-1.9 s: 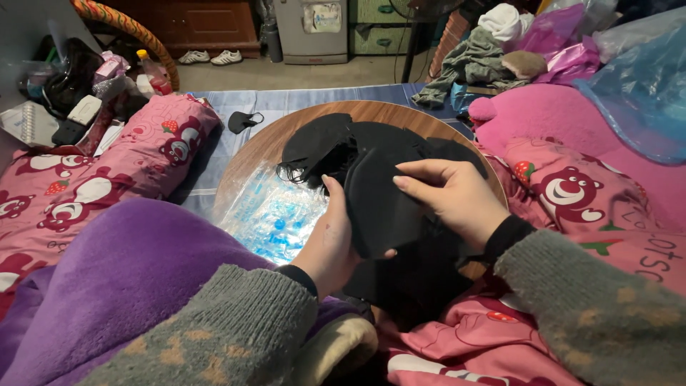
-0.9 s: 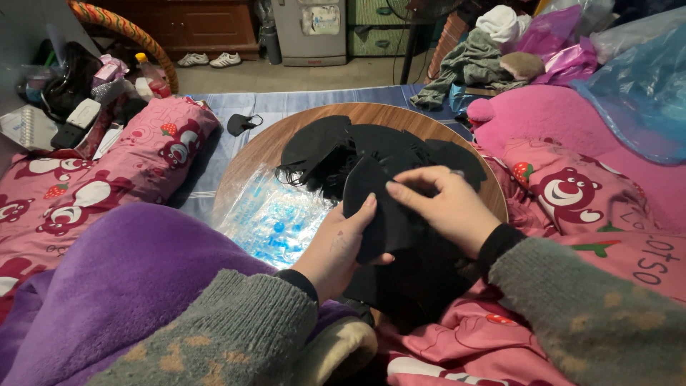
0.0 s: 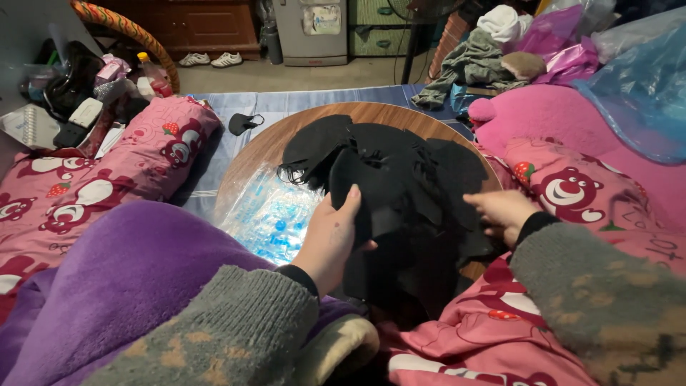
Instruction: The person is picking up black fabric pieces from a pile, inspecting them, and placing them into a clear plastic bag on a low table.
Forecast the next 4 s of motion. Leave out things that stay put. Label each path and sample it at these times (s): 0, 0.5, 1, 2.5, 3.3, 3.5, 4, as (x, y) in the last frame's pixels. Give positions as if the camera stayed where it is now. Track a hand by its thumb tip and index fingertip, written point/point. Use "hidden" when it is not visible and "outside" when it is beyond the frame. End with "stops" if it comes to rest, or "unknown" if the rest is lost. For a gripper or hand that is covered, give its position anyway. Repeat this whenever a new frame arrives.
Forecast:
stack of black fabric masks: (364, 197) (365, 199) (367, 199) (380, 210) (388, 213) stops
black fabric mask: hidden (461, 192) (461, 184) (392, 204) hidden hidden hidden
left hand: (358, 182)/(365, 194) (358, 183)/(365, 196) (358, 183)/(365, 198) (329, 161)/(389, 190) (394, 192)/(396, 208) (390, 193)/(393, 214) (400, 203)/(398, 224)
right hand: (459, 193)/(480, 201) (447, 219)/(460, 211) (462, 191)/(476, 189) (399, 179)/(404, 171) (396, 191)/(391, 175) (393, 190)/(386, 174) (384, 185)/(376, 168)

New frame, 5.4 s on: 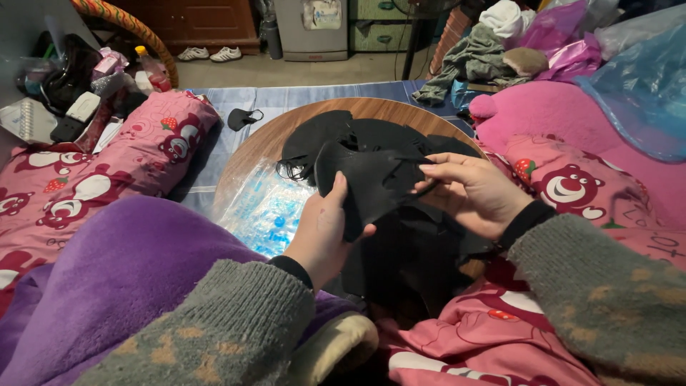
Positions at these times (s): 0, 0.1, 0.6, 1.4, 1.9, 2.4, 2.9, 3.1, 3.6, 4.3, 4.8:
stack of black fabric masks: (367, 189) (365, 188) (357, 194) (361, 197) (364, 198) (366, 199) (368, 199) (372, 200) (378, 208) (391, 213) (389, 216)
black fabric mask: hidden hidden hidden (462, 191) (461, 188) (461, 178) (469, 170) (468, 168) (395, 202) hidden hidden
left hand: (344, 163)/(355, 180) (343, 167)/(353, 188) (345, 174)/(355, 193) (353, 178)/(359, 198) (357, 179)/(363, 200) (356, 180)/(360, 200) (361, 178)/(366, 198) (369, 179)/(371, 201) (327, 158)/(388, 195) (392, 195)/(398, 213) (402, 208)/(396, 224)
right hand: (426, 166)/(423, 161) (423, 170)/(419, 163) (459, 202)/(473, 205) (437, 222)/(457, 207) (432, 224)/(454, 206) (475, 184)/(492, 177) (486, 130)/(498, 132) (488, 114)/(484, 124) (383, 187)/(391, 152) (390, 182)/(394, 155) (377, 179)/(367, 147)

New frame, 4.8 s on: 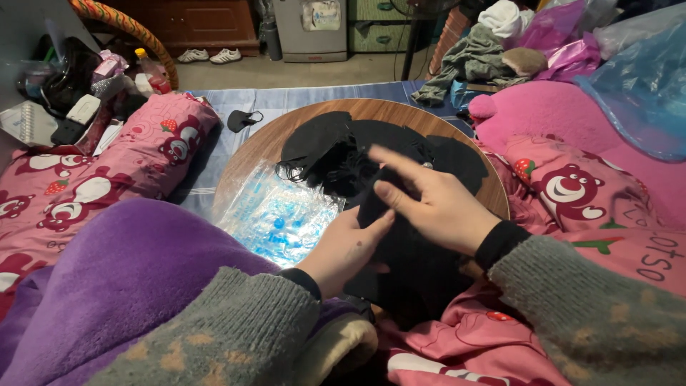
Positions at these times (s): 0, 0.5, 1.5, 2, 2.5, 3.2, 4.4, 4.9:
stack of black fabric masks: (388, 217) (384, 210) (363, 198) (362, 200) (366, 202) (367, 202) (374, 211) (380, 213)
black fabric mask: hidden hidden hidden hidden (459, 190) (460, 180) (395, 196) (391, 204)
left hand: (402, 208)/(396, 225) (379, 181)/(384, 210) (354, 170)/(361, 200) (357, 172)/(363, 202) (359, 175)/(365, 202) (361, 176)/(368, 203) (339, 155)/(384, 195) (339, 161)/(387, 192)
right hand: (376, 179)/(366, 148) (382, 196)/(382, 141) (453, 204)/(473, 208) (452, 202)/(473, 198) (445, 197)/(472, 193) (462, 189)/(482, 180) (401, 160)/(398, 148) (393, 173)/(403, 172)

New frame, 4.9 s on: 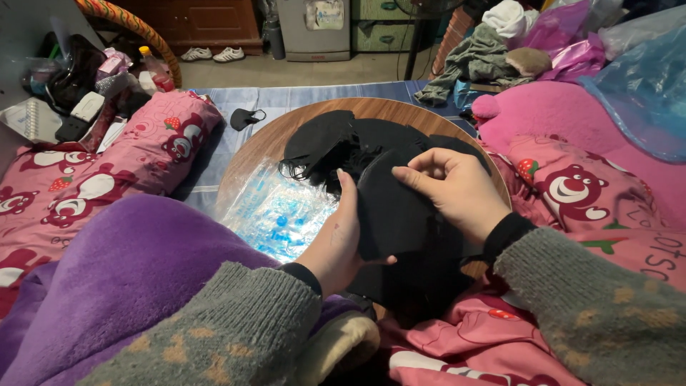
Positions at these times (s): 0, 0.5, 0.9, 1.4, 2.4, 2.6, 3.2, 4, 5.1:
black fabric mask: hidden hidden hidden hidden hidden hidden (461, 194) (472, 150) (393, 200)
left hand: (344, 159)/(390, 191) (394, 191)/(400, 211) (401, 196)/(398, 217) (403, 199)/(400, 224) (374, 175)/(378, 207) (378, 178)/(382, 210) (379, 180)/(384, 211) (384, 179)/(386, 208) (326, 160)/(381, 193)
right hand: (397, 172)/(407, 171) (393, 165)/(405, 153) (384, 178)/(384, 140) (375, 191)/(366, 170) (462, 209)/(477, 198) (464, 206)/(477, 191) (458, 207)/(468, 189) (477, 139)/(490, 147) (397, 183)/(397, 159)

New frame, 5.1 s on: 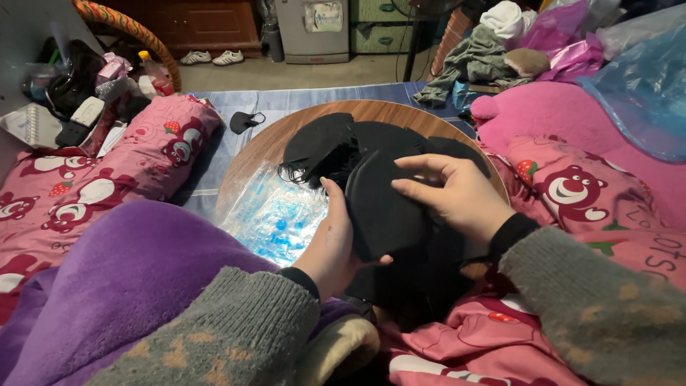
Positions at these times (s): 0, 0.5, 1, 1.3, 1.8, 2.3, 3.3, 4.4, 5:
stack of black fabric masks: (379, 211) (386, 208) (388, 208) (385, 213) (386, 223) (368, 199) (367, 202) (384, 208) (382, 213)
black fabric mask: hidden hidden hidden hidden hidden hidden (421, 185) (470, 160) (399, 205)
left hand: (322, 163)/(378, 195) (389, 176)/(398, 202) (394, 192)/(396, 211) (391, 189)/(393, 214) (403, 202)/(394, 230) (353, 166)/(362, 198) (354, 173)/(357, 205) (386, 177)/(387, 209) (358, 156)/(395, 201)
right hand: (394, 185)/(394, 161) (391, 189)/(393, 167) (395, 172)/(401, 154) (384, 183)/(383, 164) (371, 195)/(363, 172) (413, 206)/(406, 184) (425, 211)/(447, 198) (488, 112)/(465, 133) (401, 182)/(408, 177)

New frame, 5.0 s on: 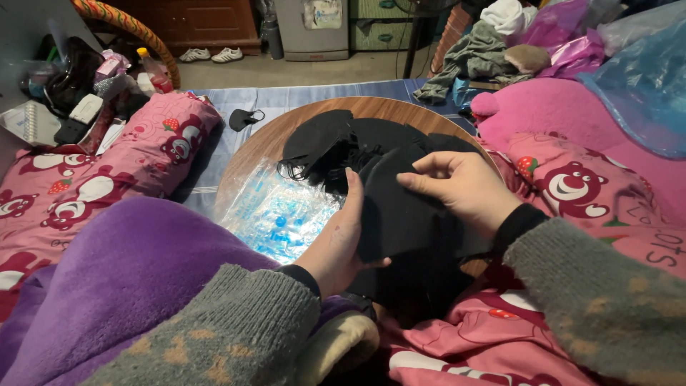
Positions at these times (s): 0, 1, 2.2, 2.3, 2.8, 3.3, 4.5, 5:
stack of black fabric masks: (382, 210) (388, 215) (367, 197) (369, 197) (375, 202) (383, 206) stops
black fabric mask: hidden hidden hidden hidden (417, 176) (419, 178) (432, 166) (447, 169)
left hand: (357, 153)/(395, 198) (403, 193)/(398, 218) (342, 167)/(357, 195) (349, 167)/(364, 198) (367, 172)/(376, 203) (376, 176)/(385, 209) stops
right hand: (401, 179)/(408, 174) (387, 179)/(390, 171) (413, 228)/(408, 224) (417, 230)/(410, 224) (430, 193)/(454, 185) (432, 204)/(453, 190) (448, 155)/(460, 155) (467, 129)/(458, 121)

